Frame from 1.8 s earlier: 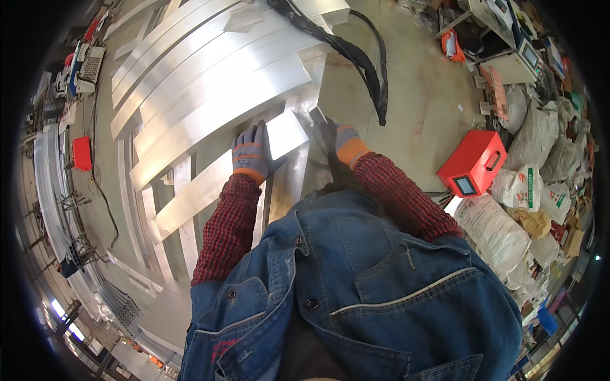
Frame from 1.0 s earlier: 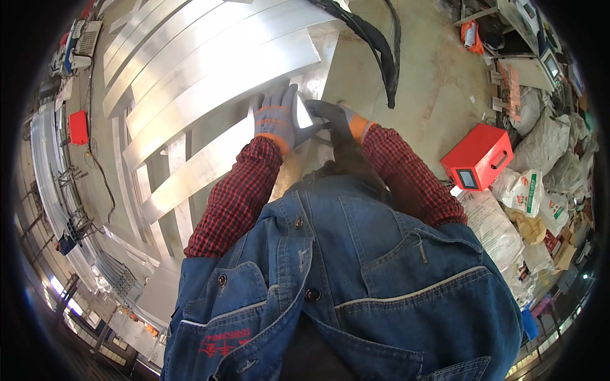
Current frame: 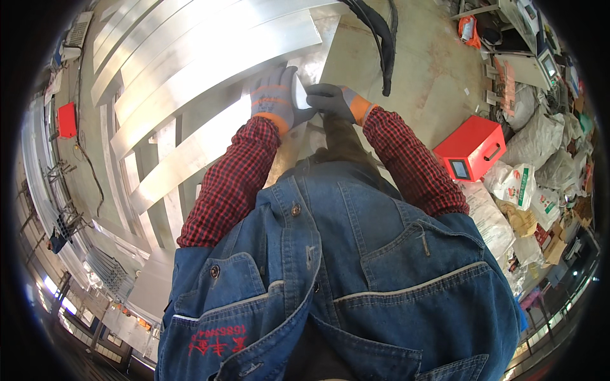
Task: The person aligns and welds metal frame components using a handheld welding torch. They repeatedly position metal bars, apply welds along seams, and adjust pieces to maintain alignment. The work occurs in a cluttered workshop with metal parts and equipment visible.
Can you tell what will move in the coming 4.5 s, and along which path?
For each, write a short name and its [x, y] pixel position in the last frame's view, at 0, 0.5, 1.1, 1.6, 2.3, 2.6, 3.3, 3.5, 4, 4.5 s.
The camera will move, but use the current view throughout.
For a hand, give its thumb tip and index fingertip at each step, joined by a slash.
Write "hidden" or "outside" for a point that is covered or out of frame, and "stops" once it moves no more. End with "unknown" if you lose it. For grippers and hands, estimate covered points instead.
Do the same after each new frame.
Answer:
long silver metal bar: [205, 148] [204, 147] [205, 146] [205, 146] [205, 144] [206, 144] [215, 139] stops
left hand: [311, 109]/[291, 66] [309, 116]/[297, 87] [307, 111]/[307, 89] [303, 111]/[307, 90] [311, 114]/[307, 94] [309, 115]/[306, 97] [308, 127]/[308, 108] [298, 123]/[311, 106] [295, 126]/[308, 105] [302, 122]/[299, 99]
right hand: [311, 101]/[307, 94] [306, 102]/[307, 93] [315, 108]/[308, 77] [317, 96]/[309, 80] [322, 103]/[318, 89] [312, 111]/[305, 81] [313, 114]/[298, 76] [316, 107]/[300, 80] [319, 110]/[301, 80] [309, 111]/[290, 75]

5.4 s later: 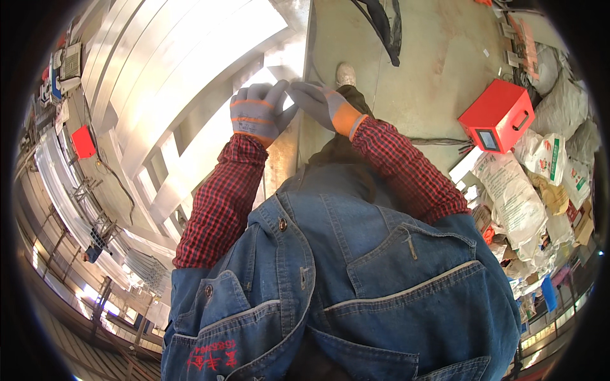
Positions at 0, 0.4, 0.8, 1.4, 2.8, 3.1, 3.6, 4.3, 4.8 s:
small flat metal plate: [285, 77] [288, 91] [294, 91] [287, 78] [294, 85] stops
left hand: [292, 107]/[285, 84] [293, 110]/[286, 85] [295, 111]/[287, 89] [299, 113]/[292, 91] [303, 126]/[300, 101] [303, 125]/[300, 101] [300, 124]/[297, 99] [301, 114]/[293, 96] [302, 124]/[297, 100]
right hand: [289, 105]/[286, 89] [289, 98]/[291, 92] [300, 92]/[294, 88] [296, 91]/[292, 70] [310, 92]/[287, 72] [307, 95]/[282, 71] [306, 104]/[283, 71] [304, 106]/[281, 69] [318, 92]/[292, 60]

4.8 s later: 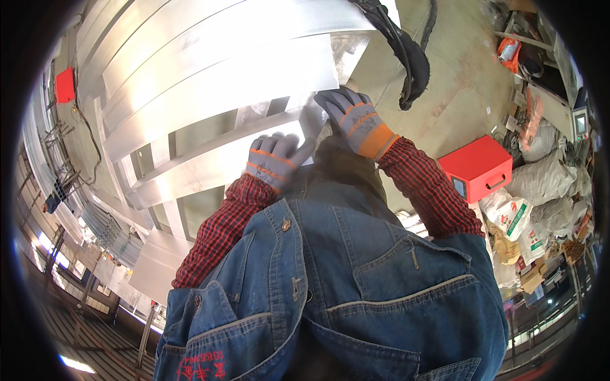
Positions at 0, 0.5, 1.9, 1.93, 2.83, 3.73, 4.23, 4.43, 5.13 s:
long silver metal bar: [213, 166] [215, 163] [211, 163] [212, 164] [199, 162] stops
handheld welding torch with black cable: hidden hidden outside outside [378, 220] [368, 177] [368, 171] [368, 170] [364, 176]
left hand: [308, 167]/[310, 143] [303, 166]/[313, 150] [320, 150]/[321, 130] [320, 150]/[322, 129] [323, 142]/[319, 119] [327, 143]/[325, 119] stops
right hand: [330, 136]/[318, 97] [326, 124]/[310, 108] outside outside [363, 238]/[371, 217] [352, 196]/[361, 172] [350, 191]/[361, 167] [351, 191]/[362, 168] [347, 197]/[360, 171]

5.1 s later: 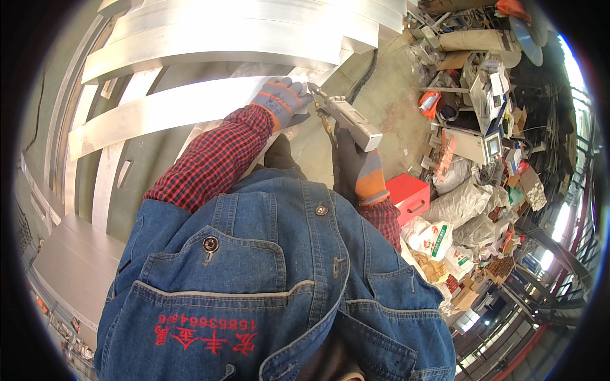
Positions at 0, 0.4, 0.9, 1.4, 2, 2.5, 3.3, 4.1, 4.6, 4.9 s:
long silver metal bar: [176, 107] [176, 106] [176, 107] [177, 106] [180, 106] [178, 105] [182, 106] [184, 106] [190, 105] [190, 104]
handheld welding torch with black cable: [351, 120] [351, 120] [351, 122] [362, 137] [352, 153] [350, 149] [351, 151] [399, 133] [417, 9] hidden
left hand: [306, 115]/[306, 98] [306, 115]/[306, 98] [305, 115]/[305, 98] [304, 116]/[306, 96] [298, 113]/[307, 94] [299, 114]/[308, 95] [268, 124]/[271, 82] [297, 115]/[292, 68] [290, 121]/[282, 78] [292, 124]/[282, 80]
right hand: [341, 129]/[340, 125] [341, 132]/[339, 135] [341, 133]/[342, 129] [350, 149]/[347, 148] [342, 167]/[342, 167] [340, 162]/[340, 166] [341, 162]/[340, 162] [381, 141]/[376, 143] [407, 5]/[409, 7] outside

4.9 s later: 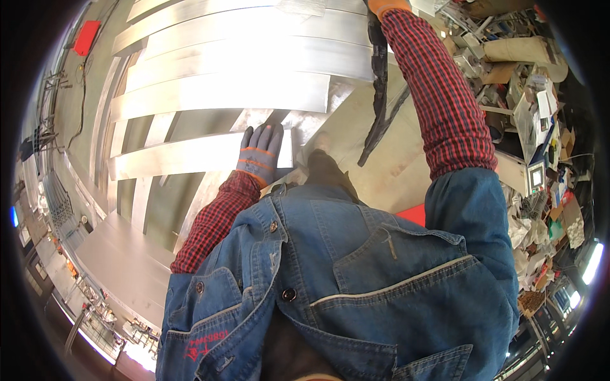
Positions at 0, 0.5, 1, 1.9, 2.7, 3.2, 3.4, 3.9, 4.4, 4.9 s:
long silver metal bar: [195, 155] [193, 155] [190, 156] [179, 151] [165, 159] [189, 153] stops
small flat metal plate: hidden [342, 16] [295, 138] [329, 140] [311, 142] [294, 151] [294, 151] [295, 140] stops
left hand: [291, 167]/[277, 126] [290, 168]/[274, 126] [287, 162]/[278, 120] [270, 160]/[265, 112] [270, 158]/[270, 135] [270, 172]/[276, 125] [270, 167]/[275, 119] [288, 167]/[292, 121] stops
right hand: outside [337, 4]/outside [301, 158]/[301, 132] [328, 149]/[334, 142] [315, 153]/[321, 143] [300, 157]/[303, 149] [292, 150]/[296, 143] [290, 160]/[296, 127] [288, 163]/[298, 129] [290, 158]/[299, 131]

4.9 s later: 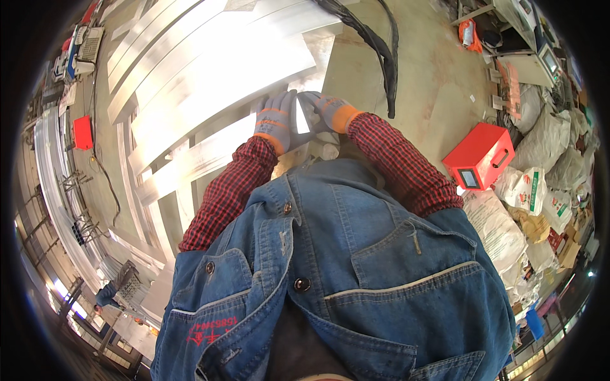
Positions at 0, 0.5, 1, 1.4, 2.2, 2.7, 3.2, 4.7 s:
long silver metal bar: [212, 156] [210, 156] [210, 155] [215, 153] [215, 152] [217, 156] [218, 155] [213, 143]
small flat metal plate: [307, 110] [311, 111] [307, 105] [310, 103] [322, 36] hidden hidden hidden
handheld welding torch with black cable: hidden hidden hidden hidden hidden outside outside [355, 109]
left hand: [312, 133]/[292, 92] [314, 132]/[296, 92] [311, 128]/[294, 90] [304, 146]/[315, 130] [312, 137]/[314, 126] [317, 140]/[316, 135] [315, 144]/[313, 133] [312, 124]/[317, 112]
right hand: [312, 128]/[308, 101] [313, 124]/[312, 100] [303, 116]/[308, 112] [306, 115]/[309, 111] [310, 52]/[316, 47] outside outside [351, 126]/[355, 123]

